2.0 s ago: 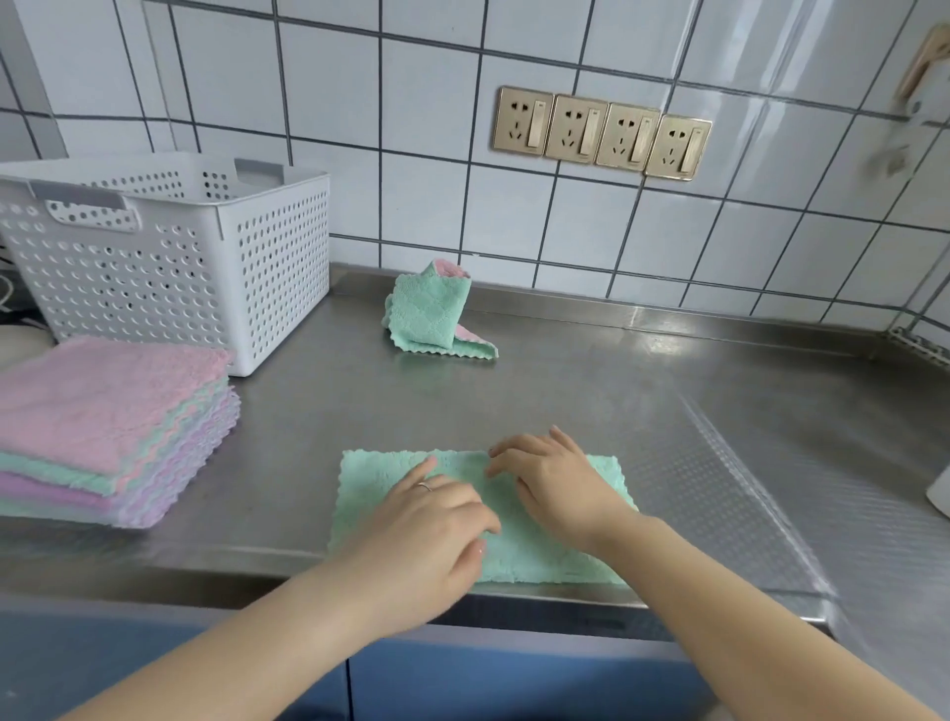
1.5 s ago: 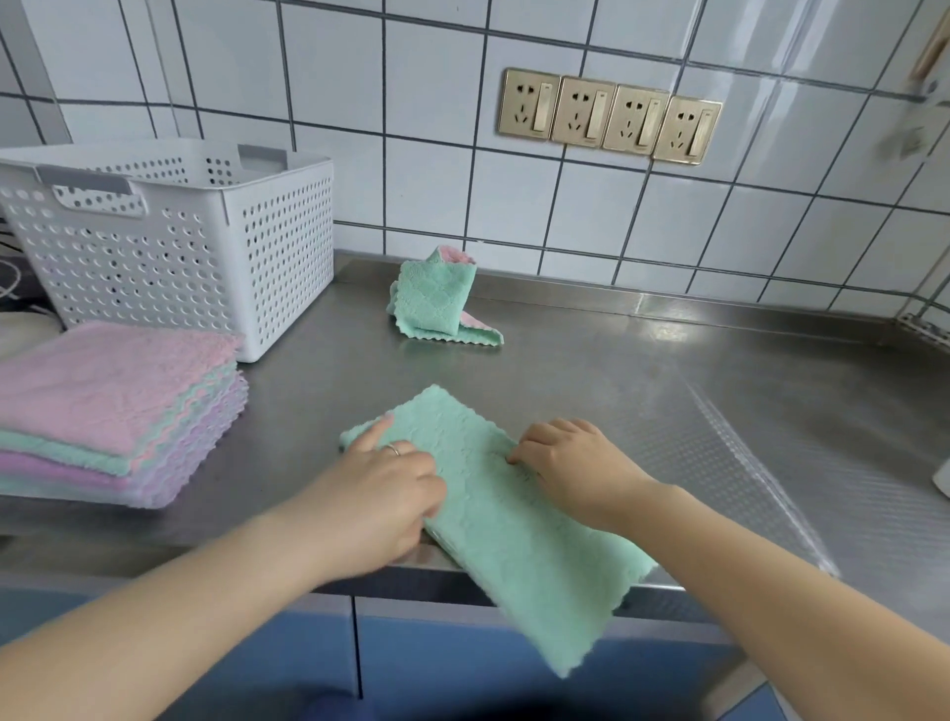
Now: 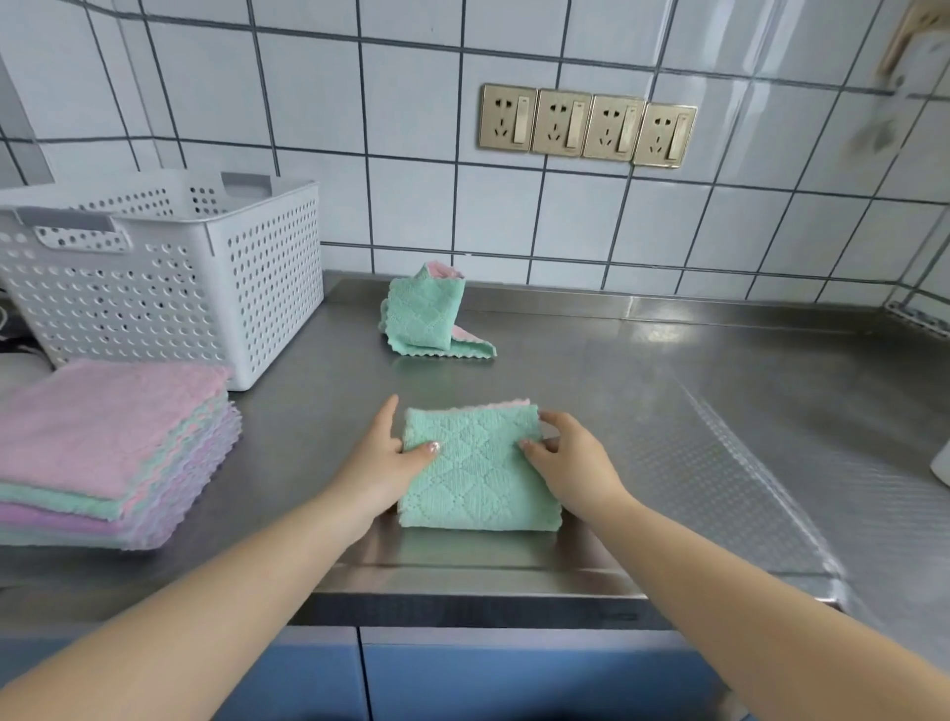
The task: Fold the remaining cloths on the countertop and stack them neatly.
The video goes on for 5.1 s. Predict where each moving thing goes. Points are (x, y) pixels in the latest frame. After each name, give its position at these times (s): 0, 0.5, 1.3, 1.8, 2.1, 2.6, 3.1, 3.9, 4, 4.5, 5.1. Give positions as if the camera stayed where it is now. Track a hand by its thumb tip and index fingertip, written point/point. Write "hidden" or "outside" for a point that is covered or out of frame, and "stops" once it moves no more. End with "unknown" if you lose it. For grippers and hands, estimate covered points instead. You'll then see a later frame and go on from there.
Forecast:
green quilted cloth with pink underside: (477, 468) (479, 478) (470, 481) (468, 481) (409, 452) (38, 367) (5, 402) (41, 441) (45, 438) (100, 413) (100, 413)
left hand: (440, 440)/(404, 391) (445, 449)/(439, 426) (455, 470)/(431, 422) (431, 463)/(427, 429) (362, 429)/(365, 385) (31, 328)/(45, 279) (10, 371)/(22, 330) (104, 401)/(119, 361) (104, 398)/(118, 361) (295, 307)/(298, 314) (415, 289)/(413, 263)
right hand: (519, 434)/(534, 407) (527, 447)/(518, 429) (481, 474)/(499, 428) (504, 474)/(509, 438) (489, 448)/(473, 405) (202, 357)/(197, 321) (158, 384)/(160, 348) (92, 423)/(167, 371) (90, 418)/(165, 369) (308, 354)/(333, 321) (451, 268)/(425, 250)

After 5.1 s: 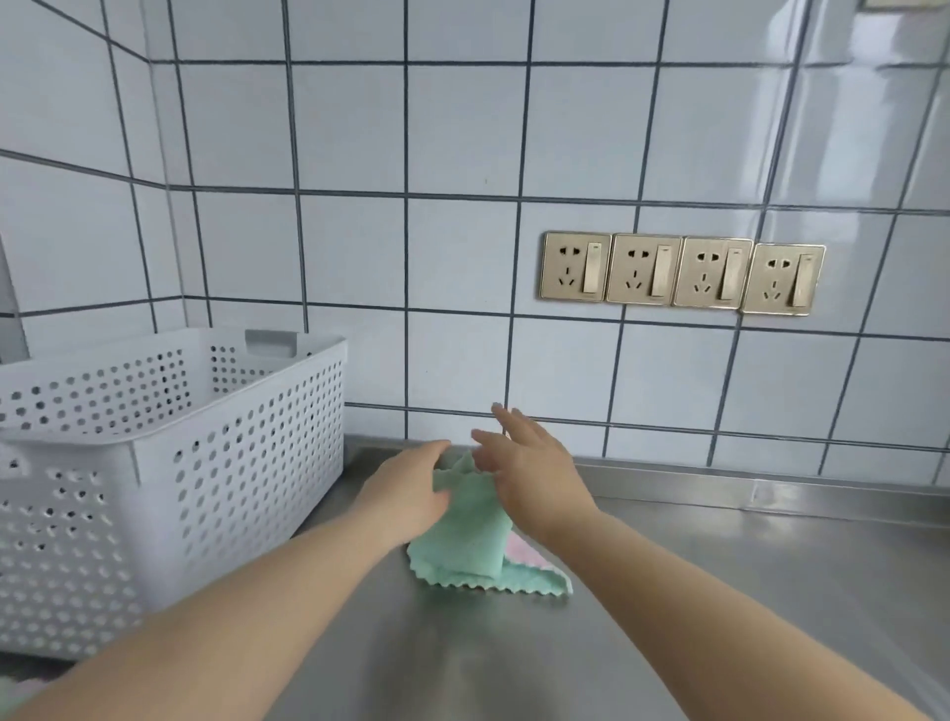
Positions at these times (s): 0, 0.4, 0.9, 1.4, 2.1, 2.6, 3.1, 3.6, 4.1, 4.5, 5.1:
green quilted cloth with pink underside: (472, 532) (463, 542) (451, 577) outside outside (543, 514) outside outside outside outside outside
left hand: (452, 485)/(453, 444) (441, 494)/(446, 493) (395, 454)/(387, 450) (407, 383)/(402, 382) (367, 355)/(354, 351) (364, 296)/(363, 289) outside outside outside outside outside
right hand: (504, 461)/(469, 432) (477, 474)/(456, 477) (598, 456)/(552, 434) (717, 682)/outside outside (776, 388)/(827, 400) outside outside outside outside outside

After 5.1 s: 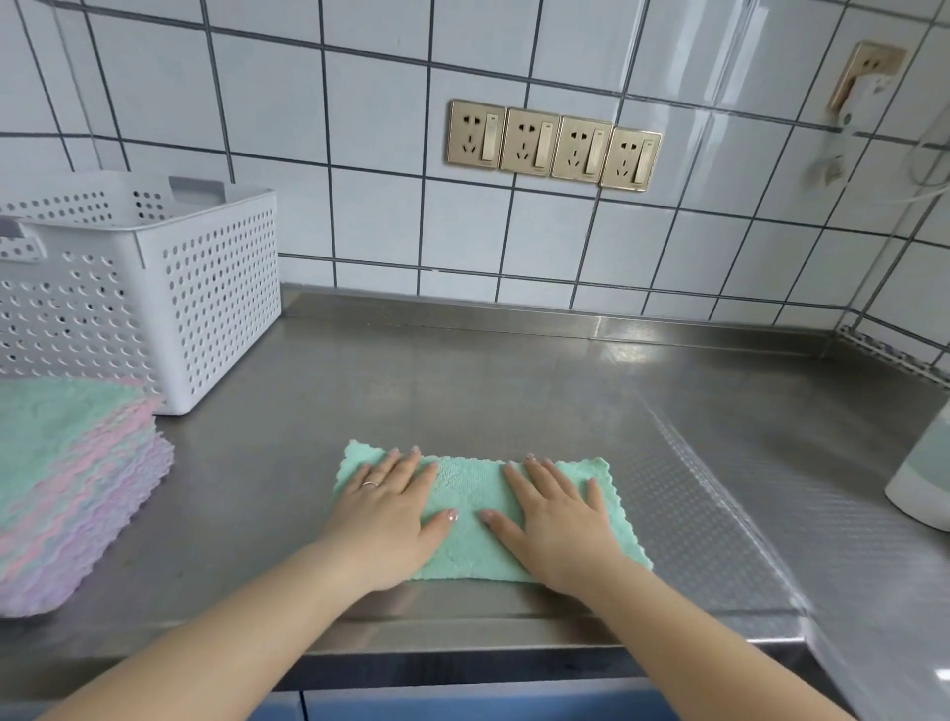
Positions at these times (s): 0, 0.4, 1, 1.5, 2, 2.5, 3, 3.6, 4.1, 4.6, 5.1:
green quilted cloth with pink underside: (475, 516) (481, 516) (482, 543) (460, 621) (452, 604) (451, 507) (454, 510) (447, 518) (452, 516) (430, 484) (111, 376)
left hand: (447, 502)/(431, 449) (438, 505)/(440, 461) (439, 558)/(444, 564) (346, 619)/(408, 576) (356, 624)/(425, 576) (400, 501)/(388, 423) (397, 458)/(399, 433) (434, 499)/(413, 446) (399, 503)/(393, 471) (369, 469)/(374, 431) (17, 342)/(41, 291)
right hand: (485, 507)/(507, 458) (524, 496)/(535, 455) (517, 489)/(471, 494) (557, 593)/(508, 571) (542, 612)/(499, 585) (502, 490)/(509, 448) (511, 480)/(512, 440) (456, 497)/(479, 452) (490, 510)/(496, 471) (483, 480)/(478, 445) (195, 372)/(194, 346)

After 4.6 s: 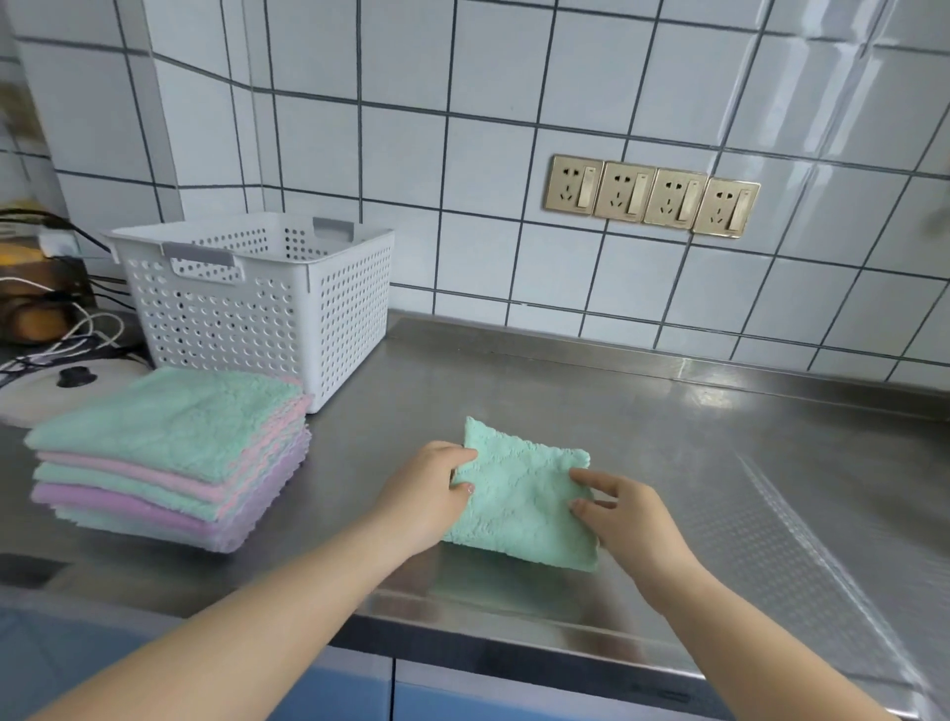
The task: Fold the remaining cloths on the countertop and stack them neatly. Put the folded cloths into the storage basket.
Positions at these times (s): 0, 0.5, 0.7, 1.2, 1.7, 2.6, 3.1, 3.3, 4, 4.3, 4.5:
green quilted cloth with pink underside: (521, 497) (293, 375) (217, 374) (193, 397) (204, 450) (183, 410) (191, 409) (222, 395) (481, 345) (522, 303) (524, 229)
stack of folded pastel cloths: (175, 483) (175, 483) (175, 483) (175, 483) (175, 483) (187, 475) (191, 473) (224, 458) (482, 388) (524, 347) (526, 279)
left hand: (469, 475)/(473, 443) (238, 344)/(253, 307) (162, 350)/(180, 317) (137, 380)/(149, 346) (218, 391)/(240, 390) (125, 400)/(164, 445) (143, 404)/(179, 431) (174, 392)/(214, 422) (456, 340)/(468, 360) (498, 293)/(499, 318) (500, 215)/(497, 246)
right hand: (572, 499)/(566, 467) (354, 377)/(351, 356) (278, 373)/(280, 354) (248, 397)/(248, 380) (211, 401)/(230, 388) (208, 409)/(254, 433) (221, 423)/(230, 462) (258, 401)/(250, 435) (516, 347)/(495, 363) (558, 294)/(535, 318) (565, 218)/(537, 247)

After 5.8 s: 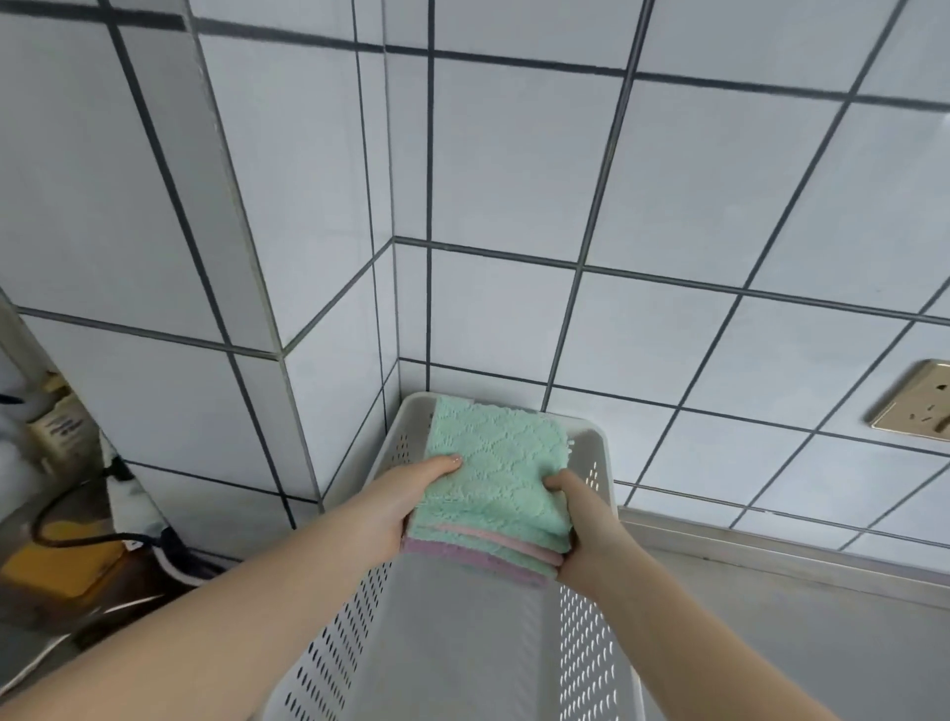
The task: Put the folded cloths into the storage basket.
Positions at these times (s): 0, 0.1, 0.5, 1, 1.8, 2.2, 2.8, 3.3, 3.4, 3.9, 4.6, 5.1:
green quilted cloth with pink underside: (497, 464) (489, 468) (474, 498) (468, 505) (462, 508) (455, 505) (452, 507) (459, 506) (461, 507) (457, 500) (456, 514) (456, 514)
stack of folded pastel cloths: (490, 508) (482, 510) (468, 535) (465, 541) (461, 546) (455, 539) (455, 541) (462, 546) (463, 546) (459, 546) (448, 549) (448, 549)
left hand: (469, 460)/(475, 477) (463, 461)/(467, 479) (442, 486)/(440, 494) (440, 499)/(436, 489) (435, 499)/(458, 537) (439, 498)/(458, 533) (427, 505)/(448, 530) (428, 508)/(429, 499) (441, 503)/(446, 483) (459, 497)/(463, 463) (457, 491)/(447, 463) (402, 507)/(412, 492)
right hand: (533, 488)/(514, 490) (524, 491)/(506, 496) (500, 511)/(491, 518) (500, 527)/(489, 523) (509, 495)/(500, 515) (489, 513)/(497, 508) (493, 499)/(515, 484) (527, 480)/(536, 473) (519, 480)/(531, 467) (479, 509)/(491, 475) (496, 496)/(525, 474) (574, 546)/(579, 513)

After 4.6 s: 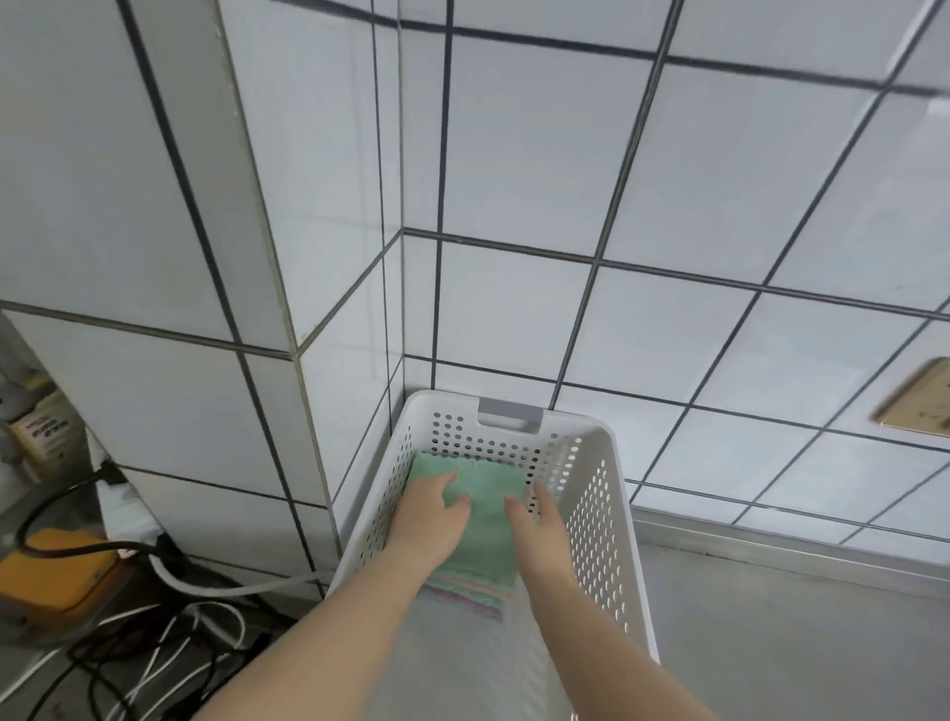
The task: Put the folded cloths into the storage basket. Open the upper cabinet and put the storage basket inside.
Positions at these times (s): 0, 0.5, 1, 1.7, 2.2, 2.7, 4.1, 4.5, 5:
left hand: (464, 492)/(452, 463) (419, 512)/(429, 496) (353, 614)/(355, 582) (317, 687)/(353, 621) (325, 606)/(353, 556) outside unknown
right hand: (505, 496)/(533, 473) (596, 551)/(598, 516) (598, 720)/(671, 616) outside/(590, 697) outside unknown

